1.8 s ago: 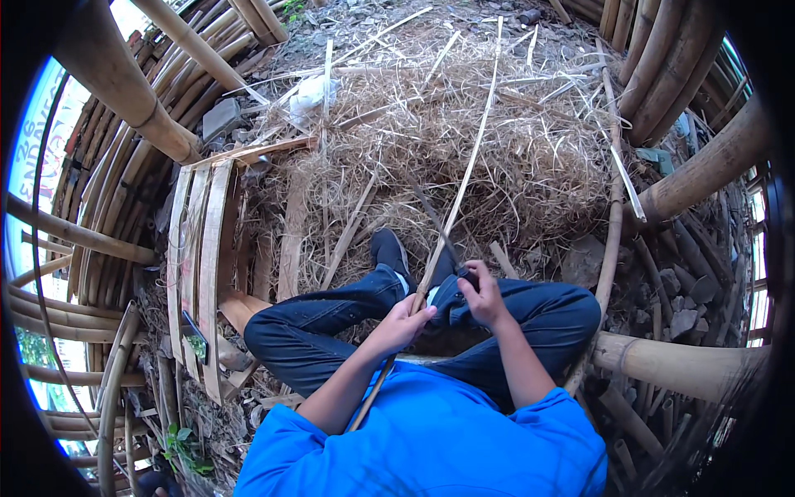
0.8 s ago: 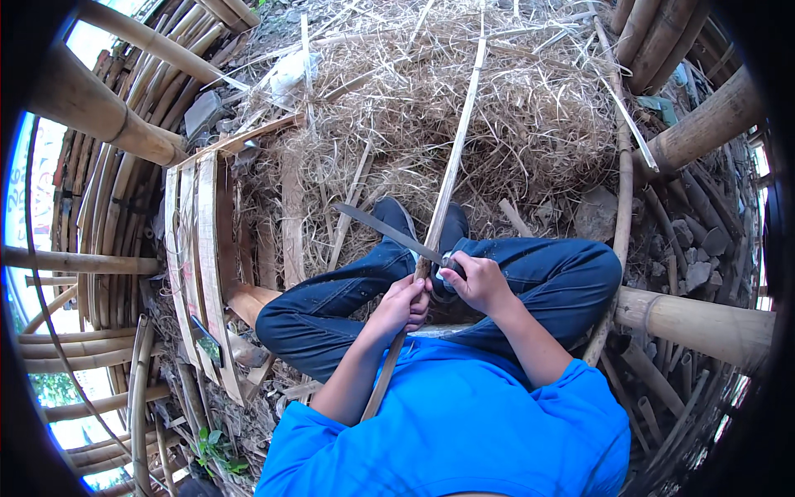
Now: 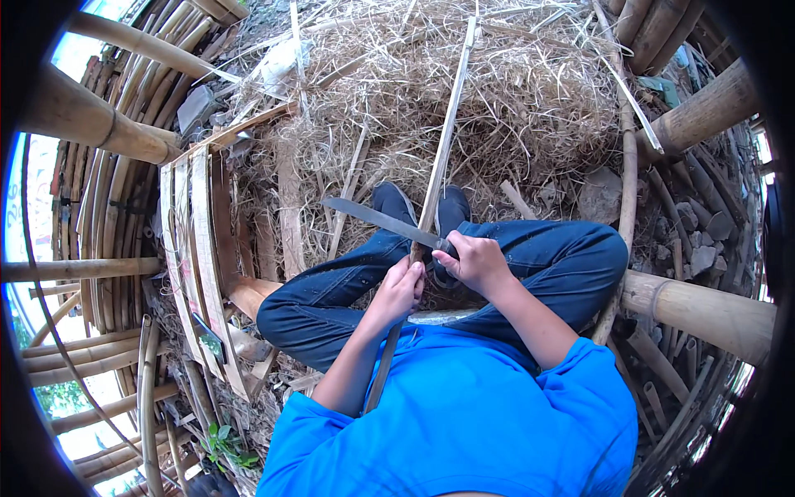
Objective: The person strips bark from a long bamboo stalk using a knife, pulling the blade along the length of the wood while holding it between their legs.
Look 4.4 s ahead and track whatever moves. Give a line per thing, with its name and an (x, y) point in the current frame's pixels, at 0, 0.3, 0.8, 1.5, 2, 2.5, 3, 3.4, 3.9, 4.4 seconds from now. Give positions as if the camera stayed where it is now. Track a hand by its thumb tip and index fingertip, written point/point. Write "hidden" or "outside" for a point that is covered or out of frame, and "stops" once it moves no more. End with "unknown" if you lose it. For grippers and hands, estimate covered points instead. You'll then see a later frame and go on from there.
long thin bamboo strip: (432, 196) (430, 193) (429, 186) (418, 181) (409, 176) (440, 204) (443, 211) (439, 220) stops
long knife with black handle: (390, 224) (387, 221) (405, 198) (412, 202) (436, 150) (428, 243) (442, 205) (439, 209) (441, 209) (453, 230)
left hand: (419, 258)/(422, 271) (418, 256)/(419, 267) (408, 258)/(415, 267) (399, 251)/(393, 247) (386, 244)/(383, 243) (417, 300)/(411, 297) (424, 309)/(416, 302) stops
right hand: (434, 250)/(455, 244) (432, 248)/(453, 241) (449, 236)/(454, 229) (458, 214)/(464, 209) (466, 188)/(473, 184) (456, 253)/(464, 239) (478, 240)/(484, 229) (483, 245)/(488, 233) (480, 247)/(486, 234) (472, 253)/(481, 240)

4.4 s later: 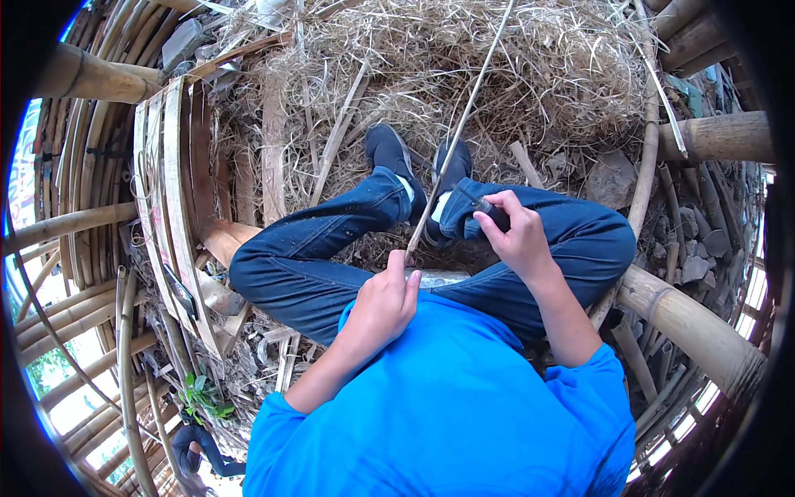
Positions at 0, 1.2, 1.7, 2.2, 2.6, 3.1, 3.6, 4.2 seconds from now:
long thin bamboo strip: (441, 174) (441, 179) (440, 187) (442, 187) (440, 194) (443, 194) (442, 191) (447, 195)
long knife with black handle: (457, 189) (453, 155) (460, 152) (472, 128) (449, 152) (467, 141) (449, 156) (463, 140)
right hand: (475, 218)/(488, 204) (495, 202)/(489, 214) (501, 184)/(498, 202) (511, 162)/(510, 178) (499, 176)/(499, 197) (506, 172)/(505, 189) (497, 181)/(497, 199) (504, 174)/(503, 191)

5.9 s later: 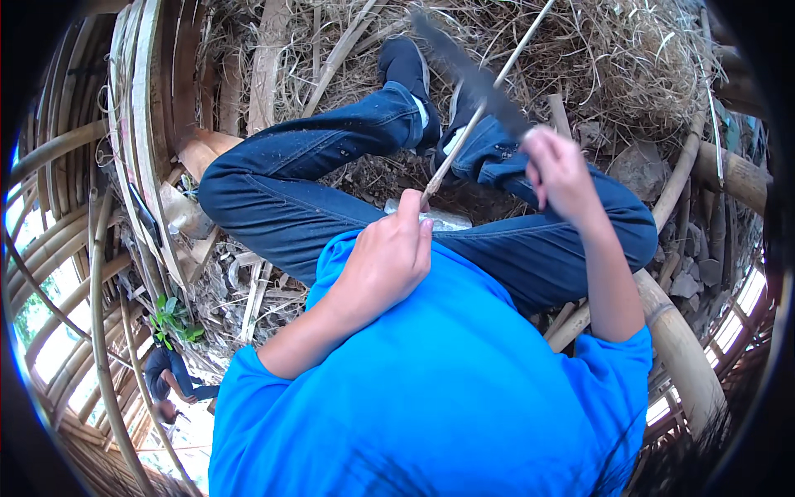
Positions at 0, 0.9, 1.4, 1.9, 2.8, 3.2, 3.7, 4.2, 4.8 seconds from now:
long thin bamboo strip: (466, 134) (462, 142) (466, 139) (461, 140) (461, 145) (460, 140) (461, 143) (454, 150) (443, 167)
long knife with black handle: (482, 87) (495, 86) (507, 83) (485, 89) (478, 95) (476, 96) (501, 83) (455, 107) (450, 132)
left hand: (423, 217)/(418, 207) (428, 220)/(422, 207) (431, 221)/(421, 206) (432, 222)/(419, 204) (433, 225)/(419, 206) (435, 222)/(421, 203) (433, 223)/(419, 207) (436, 225)/(419, 210) (432, 238)/(411, 241)
right hand: (522, 137)/(519, 157) (532, 137)/(525, 155) (542, 133)/(532, 152) (532, 140)/(526, 161) (525, 146)/(519, 163) (526, 143)/(517, 162) (526, 146)/(517, 165) (513, 163)/(508, 184) (502, 190)/(497, 210)

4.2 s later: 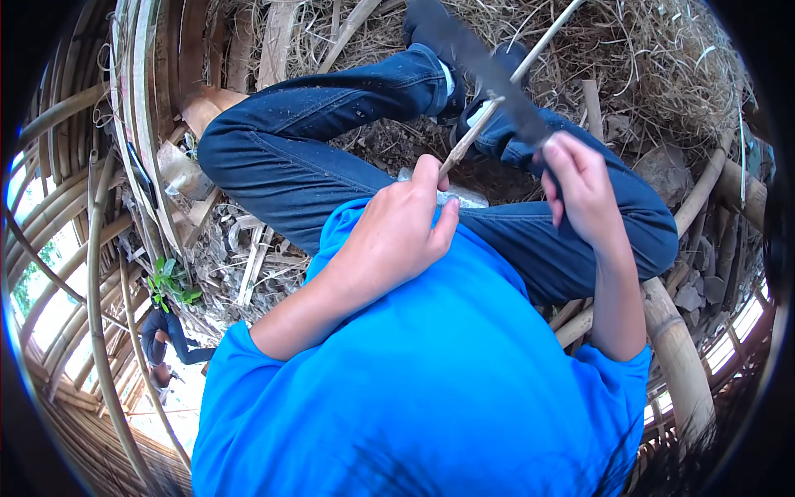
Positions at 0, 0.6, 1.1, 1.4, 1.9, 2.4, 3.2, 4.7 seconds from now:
long thin bamboo strip: (483, 121) (470, 138) (467, 145) (470, 145) (470, 148) (464, 147) (458, 151) (470, 139)
long knife with black handle: (488, 75) (480, 101) (480, 112) (485, 97) (482, 108) (477, 111) (477, 116) (533, 86)
left hand: (456, 201)/(439, 182) (450, 214)/(426, 216) (437, 221)/(405, 244) (435, 227)/(400, 247) (430, 219)/(400, 239) (431, 220)/(402, 240) (431, 218)/(398, 238) (437, 216)/(403, 238)
right hand: (547, 143)/(538, 166) (532, 170)/(523, 192) (542, 177)/(533, 198) (532, 171)/(519, 194) (541, 174)/(533, 191) (548, 166)/(539, 187) (536, 176)/(526, 204) (536, 180)/(543, 172)

